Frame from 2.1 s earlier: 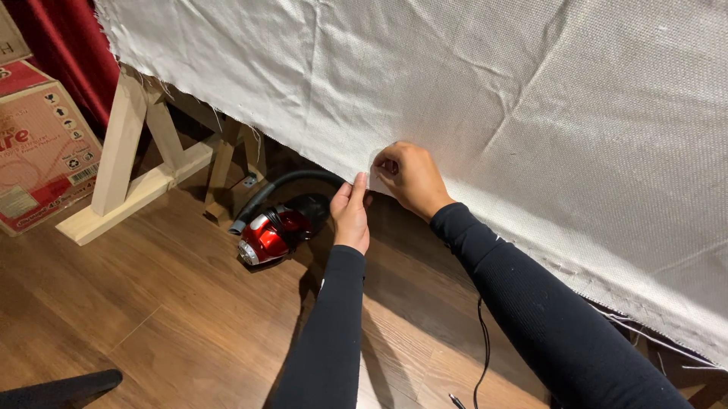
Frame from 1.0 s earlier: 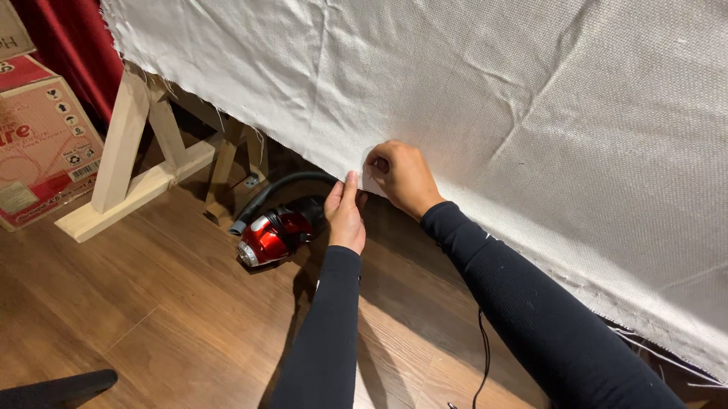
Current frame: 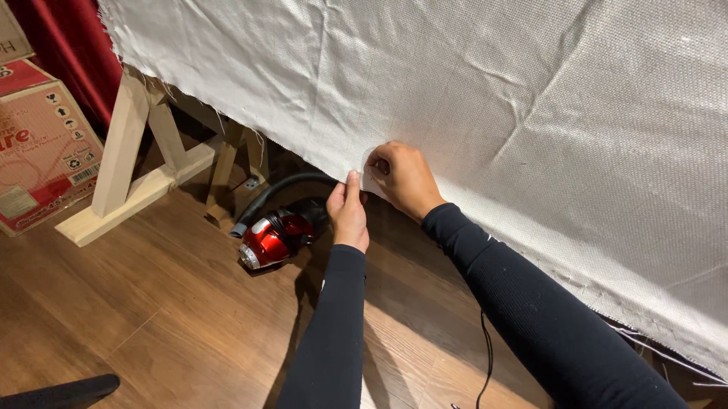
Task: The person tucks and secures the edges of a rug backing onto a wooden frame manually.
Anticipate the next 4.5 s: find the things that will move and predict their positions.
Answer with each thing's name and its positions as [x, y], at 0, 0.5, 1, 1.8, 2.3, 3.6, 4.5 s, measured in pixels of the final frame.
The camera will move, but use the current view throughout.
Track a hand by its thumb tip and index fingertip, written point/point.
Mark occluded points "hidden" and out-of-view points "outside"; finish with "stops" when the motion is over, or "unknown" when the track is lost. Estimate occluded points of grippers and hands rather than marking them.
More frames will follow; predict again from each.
white rug backing cloth: [478, 114] [478, 111] [474, 110] [472, 106] [473, 107] [468, 101] [469, 99]
left hand: [352, 173]/[364, 176] [353, 171]/[361, 179] [340, 168]/[351, 167] [344, 167]/[352, 167] [337, 167]/[345, 171] [324, 161]/[330, 160] [327, 158]/[337, 158]
right hand: [369, 170]/[372, 164] [364, 167]/[368, 160] [354, 161]/[355, 156] [348, 161]/[351, 153] [346, 158]/[347, 152] [335, 153]/[336, 147] [335, 151]/[335, 146]

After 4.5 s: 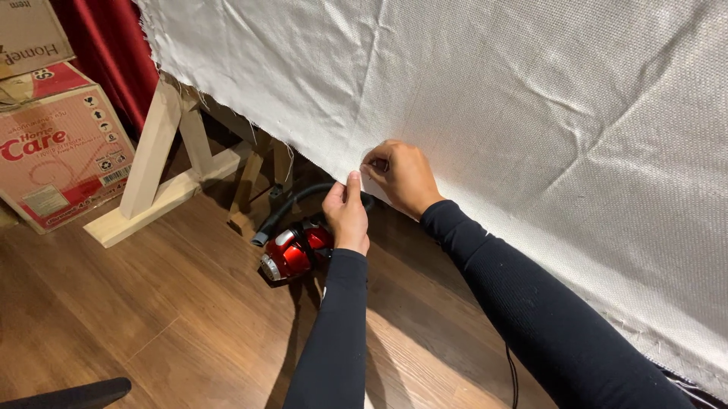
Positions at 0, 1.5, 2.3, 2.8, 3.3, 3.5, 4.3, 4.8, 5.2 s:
white rug backing cloth: [504, 118] [498, 118] [505, 120] [300, 27] stops
black metal stand: [80, 396] [80, 396] [80, 396] [80, 396] outside outside hidden hidden hidden
left hand: [353, 173]/[363, 173] [341, 174]/[349, 177] [340, 269]/[340, 270] [161, 287]/[139, 266] outside outside outside [245, 81]/[247, 88] [290, 38]/[281, 31]
right hand: [363, 168]/[364, 162] [356, 166]/[354, 161] [350, 170]/[352, 163] [182, 299]/[185, 276] outside outside [138, 276]/[147, 258] [248, 96]/[248, 74] [287, 64]/[287, 40]

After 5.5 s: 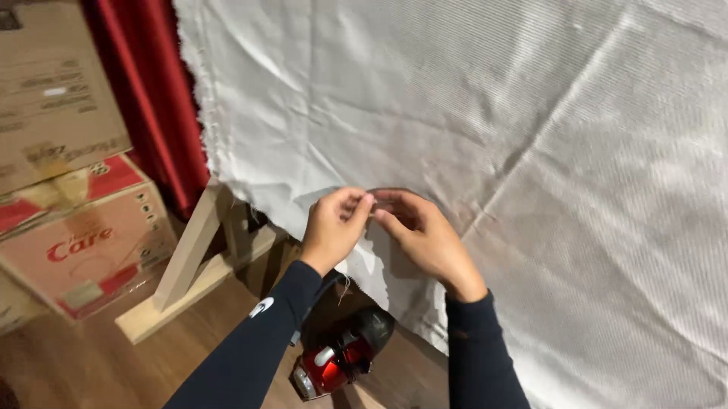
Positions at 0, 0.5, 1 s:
white rug backing cloth: [500, 153] [500, 153] [479, 215]
left hand: [371, 199]/[369, 204] [400, 304]/[395, 317] [408, 300]/[408, 309]
right hand: [379, 210]/[373, 189] [433, 290]/[433, 283] [419, 297]/[417, 287]

